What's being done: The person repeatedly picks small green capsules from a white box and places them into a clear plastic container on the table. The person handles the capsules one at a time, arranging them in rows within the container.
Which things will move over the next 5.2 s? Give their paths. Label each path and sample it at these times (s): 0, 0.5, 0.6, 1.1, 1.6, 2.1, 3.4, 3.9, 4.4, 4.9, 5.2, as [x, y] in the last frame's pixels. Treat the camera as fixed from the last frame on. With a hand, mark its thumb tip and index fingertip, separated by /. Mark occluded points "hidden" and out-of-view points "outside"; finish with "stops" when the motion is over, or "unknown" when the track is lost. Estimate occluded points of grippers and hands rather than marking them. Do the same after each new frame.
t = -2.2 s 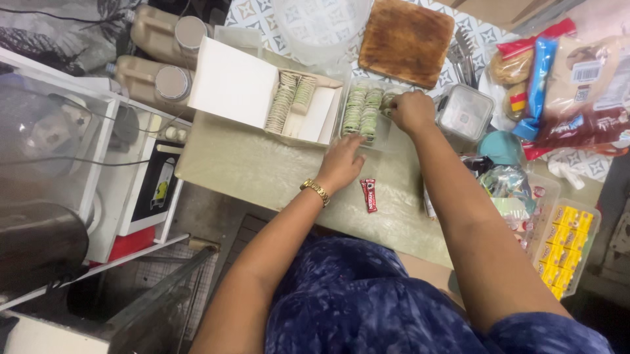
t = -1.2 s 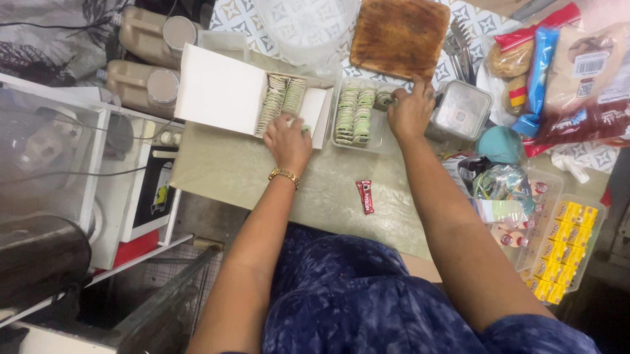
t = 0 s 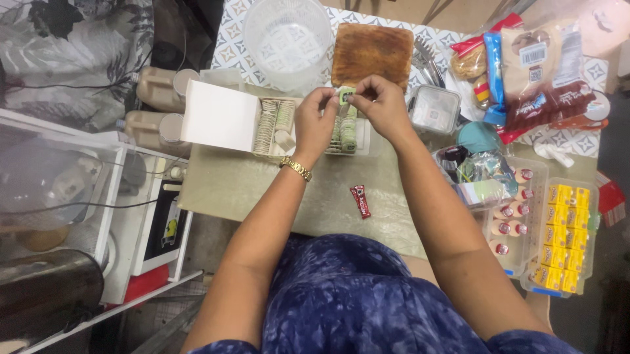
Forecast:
tea bag with green tag: [345, 97] [343, 97] [344, 99] [337, 88] [342, 103] [341, 103] [368, 113] [385, 118] stops
tea bag with green tag: hidden hidden hidden hidden hidden hidden [278, 138] [278, 138] [280, 141] [291, 146] [293, 131]
left hand: [336, 99]/[336, 95] [333, 105]/[332, 97] [336, 107]/[336, 99] [329, 95]/[333, 87] [341, 111]/[357, 92] [343, 99]/[354, 107] [320, 157]/[328, 155] [281, 153]/[286, 148] [264, 161]/[264, 153] [277, 139]/[282, 131] [274, 145]/[277, 136]
right hand: [351, 99]/[359, 95] [360, 91]/[366, 90] [360, 88]/[366, 87] [352, 103]/[352, 100] [360, 111]/[346, 97] [362, 110]/[340, 95] [367, 112]/[367, 106] [297, 138]/[298, 130] [292, 150]/[289, 146] [300, 154]/[288, 143] [292, 149]/[292, 144]

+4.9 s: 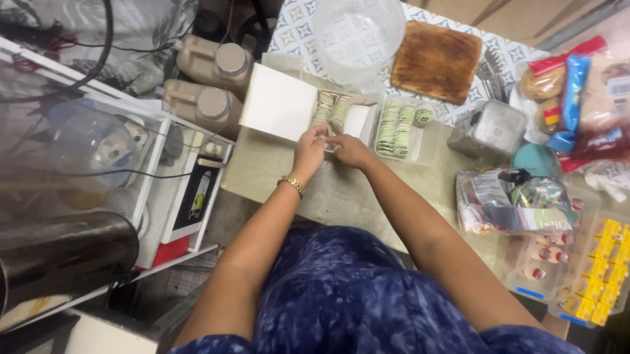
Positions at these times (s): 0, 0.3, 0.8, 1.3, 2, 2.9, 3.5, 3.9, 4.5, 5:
tea bag with green tag: [332, 144] [335, 128] [374, 131] [392, 146] [413, 164] [463, 144] [520, 137] [492, 148] [445, 150] [490, 122]
left hand: [321, 136]/[325, 128] [317, 142]/[320, 132] [361, 128]/[370, 96] [387, 137]/[391, 123] [411, 166]/[410, 131] [447, 171]/[453, 147] [500, 143]/[507, 119] [478, 142]/[487, 139] [427, 145]/[427, 141] [462, 118]/[470, 108]
right hand: [339, 152]/[327, 139] [330, 145]/[330, 140] [375, 169]/[377, 136] [401, 181]/[401, 149] [409, 149]/[411, 152] [458, 148]/[457, 154] [534, 129]/[514, 108] [485, 139]/[467, 139] [458, 131]/[457, 123] [517, 117]/[519, 108]

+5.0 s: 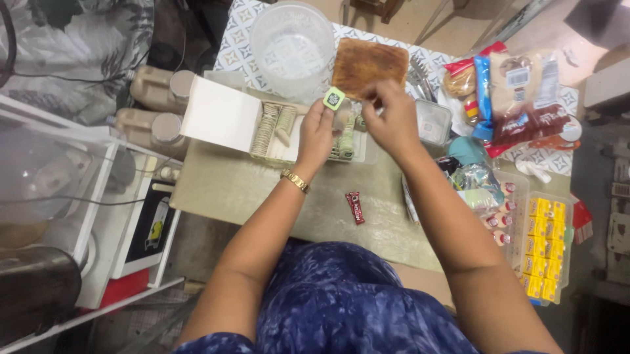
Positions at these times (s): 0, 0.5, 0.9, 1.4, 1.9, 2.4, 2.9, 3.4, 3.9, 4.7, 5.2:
tea bag with green tag: [338, 106] [354, 105] [366, 110] [373, 110] [376, 113] [369, 104] [365, 106] [359, 124] [353, 121] stops
left hand: [330, 108]/[338, 100] [344, 100]/[356, 91] [353, 104]/[359, 87] [361, 108]/[362, 81] [364, 112]/[364, 81] [353, 101]/[348, 72] [353, 107]/[351, 80] [323, 154]/[322, 141] [316, 188]/[317, 178] [268, 171]/[266, 165] [257, 161]/[258, 155]
right hand: [367, 102]/[366, 94] [366, 96]/[369, 91] [373, 90]/[368, 90] [387, 90]/[374, 88] [389, 92]/[377, 89] [381, 89]/[374, 84] [376, 103]/[378, 92] [368, 128]/[366, 125] [358, 127]/[358, 125] [340, 120]/[340, 117] [284, 145]/[288, 145]

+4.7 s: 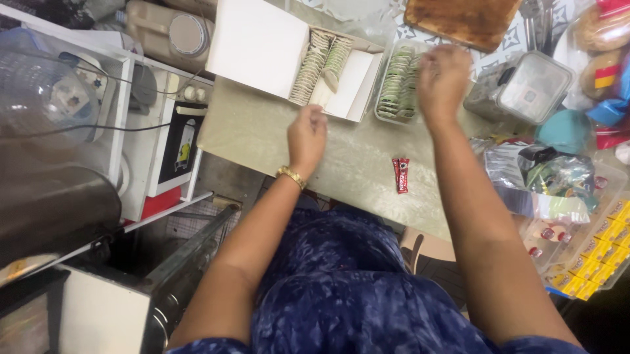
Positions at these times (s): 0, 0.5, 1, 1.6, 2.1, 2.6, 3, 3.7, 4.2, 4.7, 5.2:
tea bag with green tag: [330, 81] [337, 84] [372, 73] [438, 93] [502, 111] [517, 108] [520, 110] [462, 63] stops
left hand: [323, 119]/[321, 111] [311, 103]/[312, 95] [309, 90]/[309, 79] [420, 112]/[426, 82] [487, 129]/[495, 104] [491, 114]/[512, 103] [502, 121]/[503, 109] [430, 97]/[427, 83] [403, 96]/[401, 83] [342, 89]/[341, 73] [333, 92]/[331, 78]
right hand: [427, 62]/[428, 58] [343, 84]/[347, 84] [384, 75]/[389, 76] [460, 96]/[458, 91] [537, 115]/[538, 90] [556, 110]/[549, 102] [548, 106]/[544, 96] [465, 72]/[466, 68] [462, 70]/[467, 64] [373, 64]/[375, 54] [359, 67]/[362, 62]

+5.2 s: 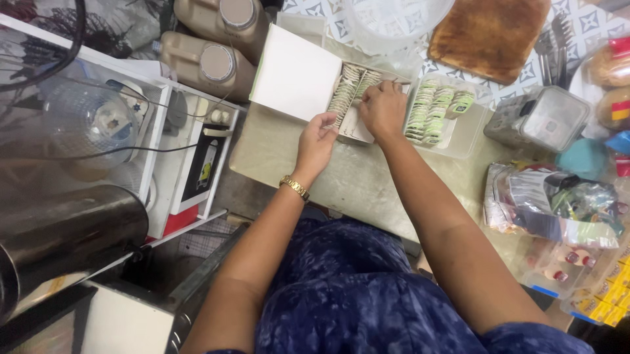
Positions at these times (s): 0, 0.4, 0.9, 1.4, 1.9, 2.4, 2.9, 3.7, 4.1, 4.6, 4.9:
tea bag with green tag: [362, 97] [361, 108] [422, 125] [481, 108] [464, 77] [480, 125] [472, 105] [463, 88] [472, 131] [472, 119] [492, 116]
left hand: [337, 128]/[335, 115] [354, 131]/[346, 106] [425, 134]/[421, 115] [471, 118]/[475, 110] [454, 92]/[454, 76] [461, 123]/[470, 110] [460, 116]/[467, 102] [448, 98]/[451, 79] [452, 127]/[462, 111] [453, 122]/[463, 106] [472, 123]/[479, 97]
right hand: [362, 105]/[365, 100] [369, 104]/[374, 106] [436, 111]/[434, 115] [477, 140]/[478, 107] [447, 155]/[444, 145] [528, 114]/[525, 106] [489, 124]/[486, 90] [451, 156]/[448, 141] [516, 117]/[506, 95] [496, 110]/[505, 74] [518, 149]/[555, 84]

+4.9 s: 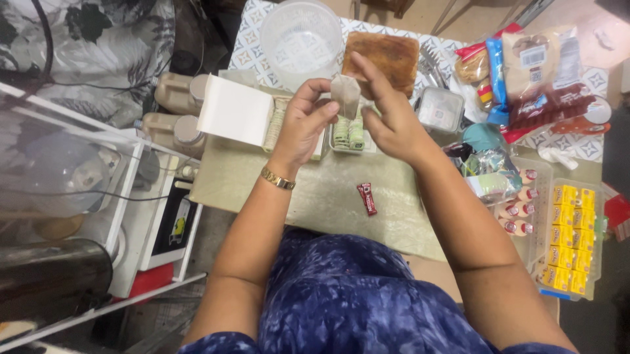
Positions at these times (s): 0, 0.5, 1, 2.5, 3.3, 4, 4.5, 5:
tea bag with green tag: [345, 95] [357, 110] [372, 104] [371, 114] [371, 114] hidden hidden hidden
tea bag with green tag: hidden hidden hidden [289, 115] [302, 117] [353, 110] [345, 117] [332, 108]
left hand: [335, 104]/[334, 85] [347, 112]/[373, 81] [339, 124]/[345, 114] [277, 145]/[279, 142] [284, 116]/[293, 113] [345, 118]/[345, 112] [334, 125]/[335, 120] [324, 108]/[324, 100]
right hand: [369, 113]/[358, 58] [378, 105]/[358, 82] [375, 101]/[380, 97] [289, 123]/[291, 117] [314, 120]/[312, 116] [357, 120]/[368, 116] [360, 101]/[364, 96] [351, 108]/[354, 106]

